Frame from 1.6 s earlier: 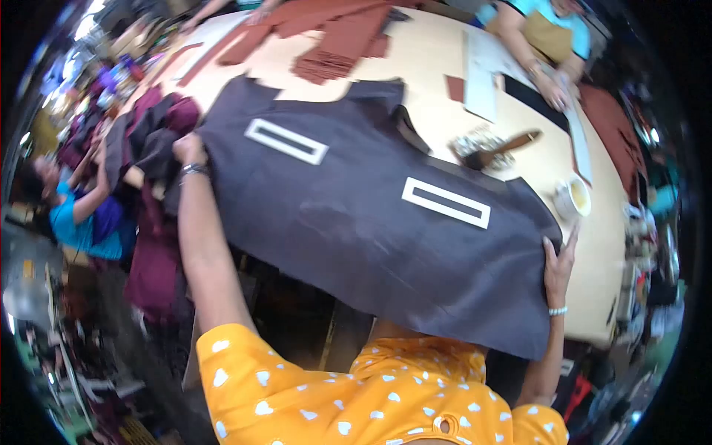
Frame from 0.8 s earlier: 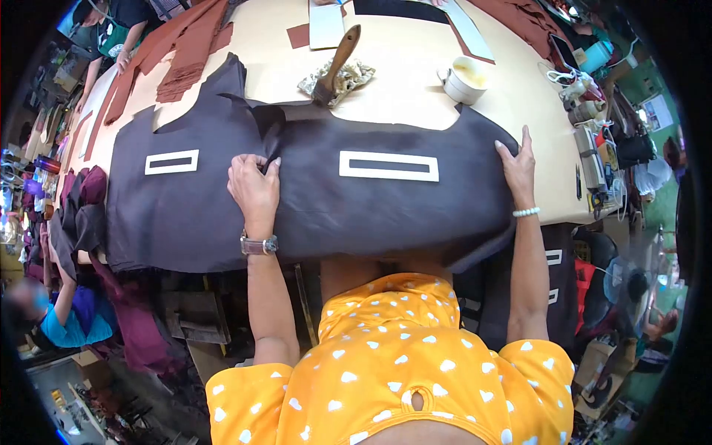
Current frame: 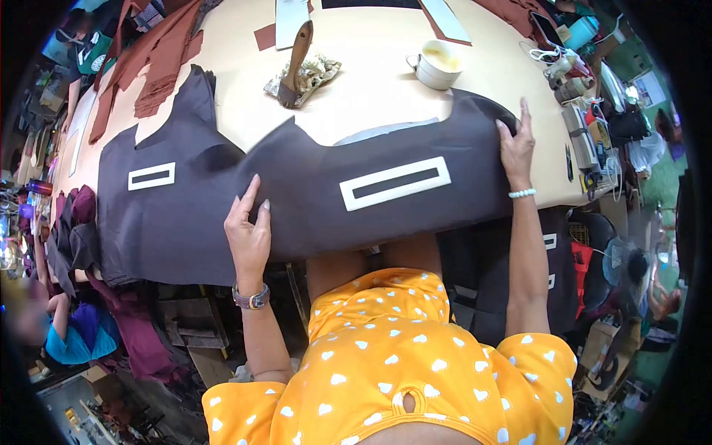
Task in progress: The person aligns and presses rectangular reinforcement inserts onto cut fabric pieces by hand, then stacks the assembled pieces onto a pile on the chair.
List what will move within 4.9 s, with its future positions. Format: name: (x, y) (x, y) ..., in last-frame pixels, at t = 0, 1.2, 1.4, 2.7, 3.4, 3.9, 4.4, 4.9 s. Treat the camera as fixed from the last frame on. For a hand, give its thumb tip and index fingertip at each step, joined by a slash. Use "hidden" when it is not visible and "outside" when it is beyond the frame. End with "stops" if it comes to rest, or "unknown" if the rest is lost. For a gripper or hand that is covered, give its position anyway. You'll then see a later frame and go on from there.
dark fabric panel with white rectangular insert: (389, 191) (381, 176) (381, 184) (379, 201) (360, 207) (358, 205) (399, 209) (390, 198)
left hand: (266, 203)/(254, 175) (274, 193)/(243, 170) (275, 192)/(244, 170) (276, 194)/(246, 172) (270, 192)/(242, 172) (258, 197)/(235, 175) (262, 194)/(236, 172) (265, 196)/(242, 172)
right hand: (500, 121)/(524, 99) (442, 56)/(453, 53) (466, 80)/(455, 77) (444, 176)/(434, 144) (391, 197)/(370, 165) (365, 208)/(338, 181) (459, 160)/(450, 131) (381, 209)/(365, 186)

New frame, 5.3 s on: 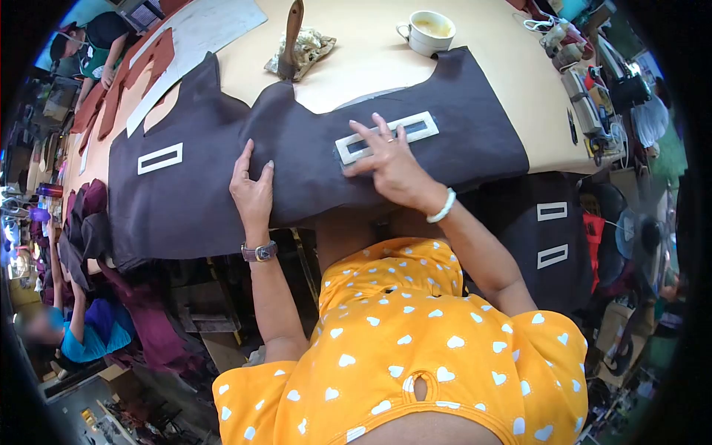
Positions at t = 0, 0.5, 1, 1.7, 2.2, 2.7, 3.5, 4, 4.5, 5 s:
dark fabric panel with white rectangular insert: (380, 150) (389, 145) (391, 139) (537, 357) (553, 308) (548, 302) (560, 296) stops
dark fabric panel with white rectangular insert: (165, 181) (165, 181) (165, 181) (165, 181) (165, 181) (165, 181) (165, 181) (167, 184) (237, 176) (351, 155)
left hand: (270, 164)/(250, 142) (272, 155)/(263, 130) (235, 162)/(220, 128) (507, 323)/(532, 313) (494, 328)/(515, 296) (492, 312)/(500, 279) (320, 187)/(303, 166) (243, 179)/(237, 178) (359, 188)/(354, 180) (389, 185)/(377, 162)
right hand: (380, 165)/(353, 165) (481, 89)/(496, 72) (489, 72)/(513, 56) (583, 370)/(600, 361) (601, 282)/(615, 277) (586, 264)/(602, 258) (406, 148)/(425, 106) (372, 156)/(374, 116) (346, 133)/(352, 79) (477, 106)/(485, 68)

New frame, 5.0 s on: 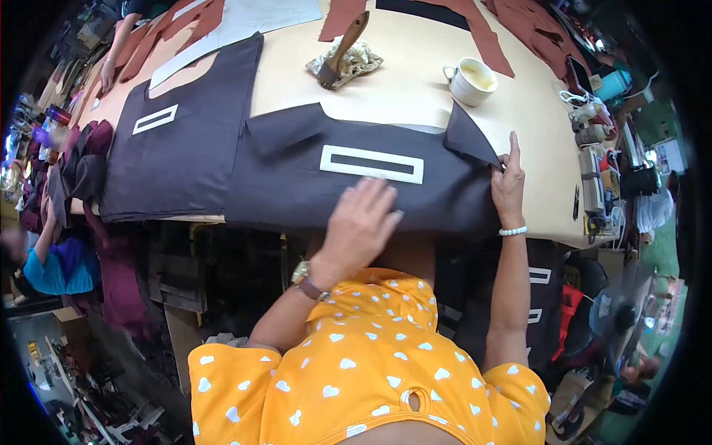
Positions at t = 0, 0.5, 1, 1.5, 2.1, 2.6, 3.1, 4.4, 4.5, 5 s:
dark fabric panel with white rectangular insert: (367, 178) (396, 176) (401, 177) (396, 175) (395, 175) (394, 176) (394, 175) (391, 173) (394, 173) (401, 178)
left hand: (397, 219)/(392, 194) (362, 199)/(351, 162) (367, 204)/(358, 170) (366, 204)/(357, 169) unknown
right hand: (496, 164)/(515, 131) (508, 158)/(525, 124) (477, 92)/(495, 79) (481, 81)/(486, 78) (468, 183)/(444, 160) (449, 190)/(452, 161) (453, 186)/(454, 154) (372, 184)/(353, 152) (371, 186)/(349, 157) (502, 176)/(523, 156)

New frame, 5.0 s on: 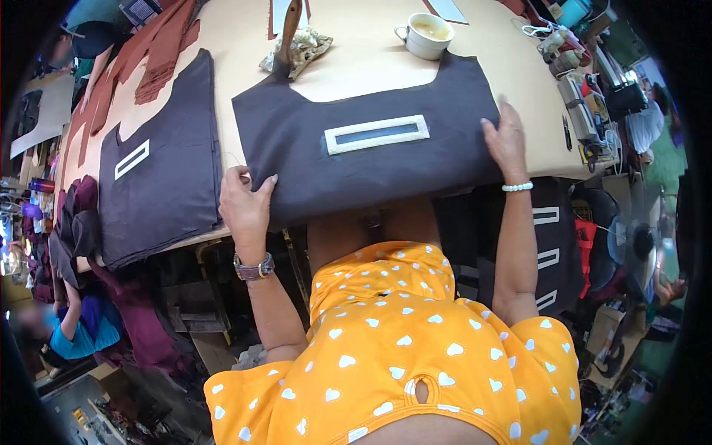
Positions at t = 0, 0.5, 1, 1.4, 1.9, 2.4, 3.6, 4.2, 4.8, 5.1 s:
dark fabric panel with white rectangular insert: (376, 147) (384, 145) (400, 154) (504, 289) (538, 293) (544, 236) (537, 226) stops
left hand: (272, 177)/(246, 172) (264, 138)/(253, 114) (241, 153)/(229, 111) (445, 270)/(470, 248) (485, 280)/(509, 268) (491, 226)/(501, 199) (266, 175)/(254, 156) (210, 162)/(203, 160) (186, 151)/(180, 148) (229, 168)/(225, 148)
right hand: (483, 121)/(498, 96) (490, 105)/(511, 89) (515, 111)/(530, 88) (571, 303)/(585, 284) (592, 286)/(604, 281) (584, 203)/(596, 197) (474, 123)/(500, 103) (475, 125)/(496, 104) (474, 124)/(495, 103) (390, 137)/(403, 103)

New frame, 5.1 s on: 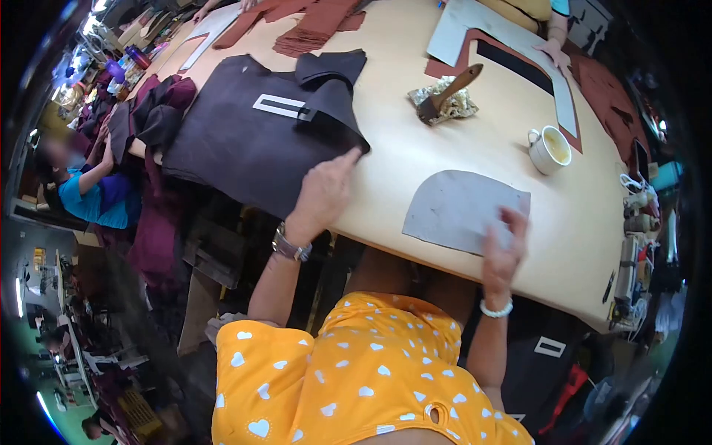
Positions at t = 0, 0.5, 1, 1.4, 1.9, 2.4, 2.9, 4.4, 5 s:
dark fabric panel with white rectangular insert: (273, 130) (380, 191) (462, 221) (471, 220) (465, 221) (464, 221) (463, 221) (458, 218) (458, 217)
left hand: (349, 170)/(354, 150) (466, 292)/(480, 266) (437, 236)/(434, 202) (432, 235)/(430, 199) (431, 234)/(430, 198) (432, 234)/(429, 199) (433, 234)/(429, 199) (413, 226)/(402, 181) (409, 226)/(391, 178)
right hand: (488, 226)/(512, 205) (501, 210)/(525, 182) (561, 220)/(583, 203) (574, 188)/(595, 174) (541, 145)/(556, 150) (554, 181)/(543, 171) (508, 249)/(504, 218) unknown

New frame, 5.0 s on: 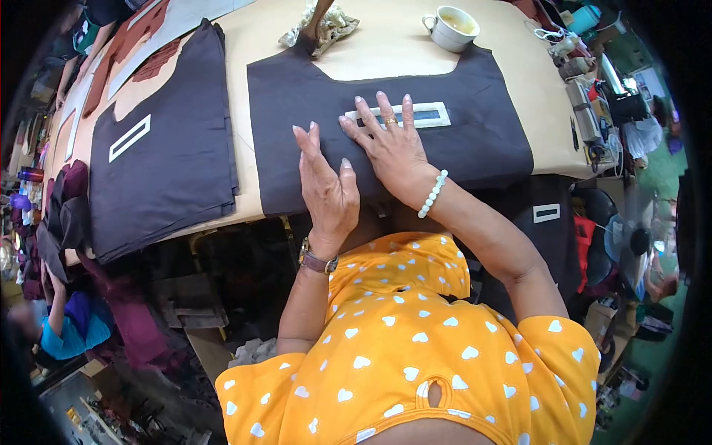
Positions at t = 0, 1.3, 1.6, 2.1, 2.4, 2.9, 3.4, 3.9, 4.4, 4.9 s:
dark fabric panel with white rectangular insert: (389, 130) (427, 121) (498, 188) (536, 359) (548, 292) (544, 264) stops
left hand: (342, 166)/(295, 126) (256, 117)/(242, 78) (329, 147)/(335, 117) (515, 323)/(540, 316) (504, 279)/(529, 264) (496, 253)/(514, 226) (494, 245)/(501, 213) (252, 147)/(242, 130) (224, 133)/(216, 133) (202, 126)/(203, 123)
right hand: (368, 149)/(343, 118) (511, 75)/(528, 60) (561, 171)/(578, 157) (584, 357)/(597, 350) (594, 287)/(606, 280) (581, 230)/(593, 225) (580, 191)/(598, 193) (464, 126)/(490, 97) (465, 124)/(485, 99) (464, 123)/(484, 98)

